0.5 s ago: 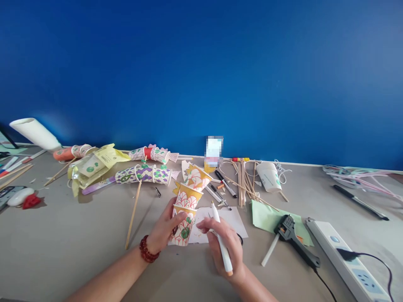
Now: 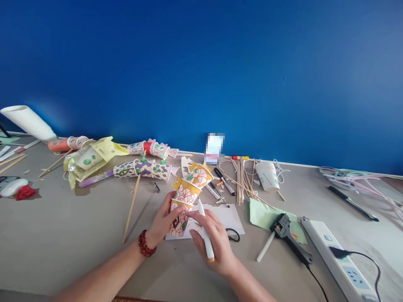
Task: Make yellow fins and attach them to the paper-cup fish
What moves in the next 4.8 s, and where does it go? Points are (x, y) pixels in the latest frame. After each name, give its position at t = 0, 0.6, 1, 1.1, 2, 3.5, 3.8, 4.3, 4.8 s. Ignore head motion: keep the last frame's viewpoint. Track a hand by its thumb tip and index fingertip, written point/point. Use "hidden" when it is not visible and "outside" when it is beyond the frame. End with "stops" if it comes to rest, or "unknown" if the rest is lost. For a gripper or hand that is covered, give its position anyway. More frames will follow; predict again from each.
paper-cup fish with red scales and yellow fins: (188, 195) (187, 195) (190, 200) (191, 200) (191, 203) (195, 207) stops
white marker with orange end: (205, 231) (208, 229) (209, 234) (210, 233) (220, 235) stops
left hand: (185, 204)/(182, 195) (184, 206)/(182, 192) (183, 205)/(183, 199) (184, 206)/(183, 200) (185, 209)/(188, 203) (188, 213)/(190, 209) stops
right hand: (195, 232)/(189, 215) (199, 228)/(191, 213) (200, 237)/(191, 216) (201, 237)/(191, 215) (210, 227)/(203, 216) (210, 230)/(203, 223) stops

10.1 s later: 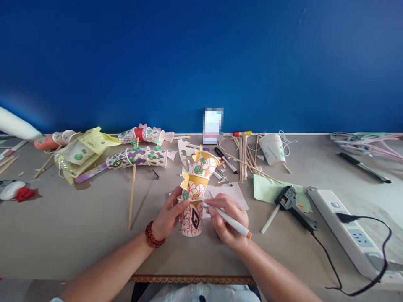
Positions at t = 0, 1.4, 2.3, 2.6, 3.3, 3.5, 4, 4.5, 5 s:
white marker with orange end: (228, 219) (229, 219) (229, 219) (230, 219) (232, 220) (235, 220) (221, 225) (219, 229) (231, 223)
left hand: (189, 200)/(190, 194) (189, 199)/(190, 193) (189, 200)/(191, 193) (189, 199)/(190, 194) (186, 196)/(190, 190) (182, 194)/(189, 188) (178, 194)/(197, 195) stops
right hand: (213, 210)/(206, 206) (214, 210)/(206, 205) (214, 210)/(206, 206) (214, 210)/(207, 207) (216, 209)/(210, 201) (220, 208)/(216, 194) (208, 219)/(201, 208) (206, 223)/(196, 215) (217, 211)/(212, 201)

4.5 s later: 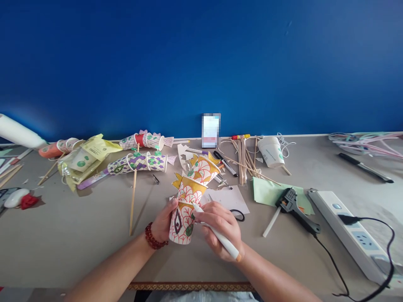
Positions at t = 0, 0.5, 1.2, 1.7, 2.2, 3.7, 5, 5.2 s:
white marker with orange end: (217, 232) (229, 226) (218, 226) (224, 219) (225, 219) (223, 216) stops
left hand: (178, 198)/(196, 201) (178, 197)/(193, 197) (186, 200)/(194, 193) (186, 204)/(194, 197) stops
right hand: (205, 227)/(195, 218) (216, 215)/(210, 204) (210, 221)/(200, 207) (210, 214)/(207, 213) (211, 214)/(208, 215) (210, 212)/(207, 211) stops

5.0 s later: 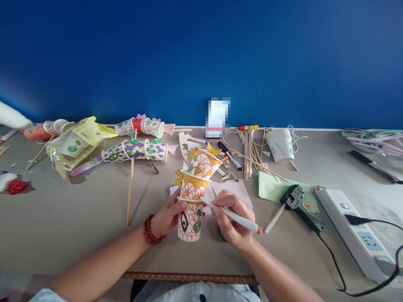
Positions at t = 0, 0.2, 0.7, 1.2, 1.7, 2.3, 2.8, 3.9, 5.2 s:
left hand: (188, 203)/(196, 189) (188, 202)/(196, 189) (188, 202)/(196, 190) (188, 203)/(196, 190) (188, 203)/(195, 190) (188, 204)/(196, 191) (188, 204)/(196, 191) (188, 203)/(195, 190) (177, 195)/(197, 199)

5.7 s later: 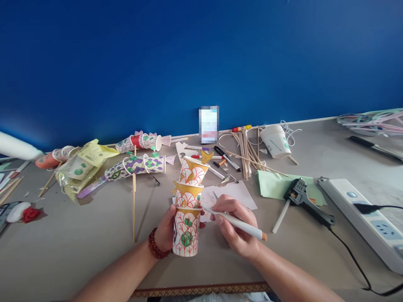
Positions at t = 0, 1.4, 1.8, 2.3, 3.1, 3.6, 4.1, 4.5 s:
paper-cup fish with red scales and yellow fins: (188, 204) (184, 208) (184, 209) (185, 208) (189, 213) stops
left hand: (175, 204)/(196, 209) (172, 202)/(197, 204) (174, 202)/(198, 201) (173, 202)/(197, 203) (177, 206)/(198, 214) (176, 201)/(199, 209) (179, 201)/(200, 207) (179, 201)/(200, 211)

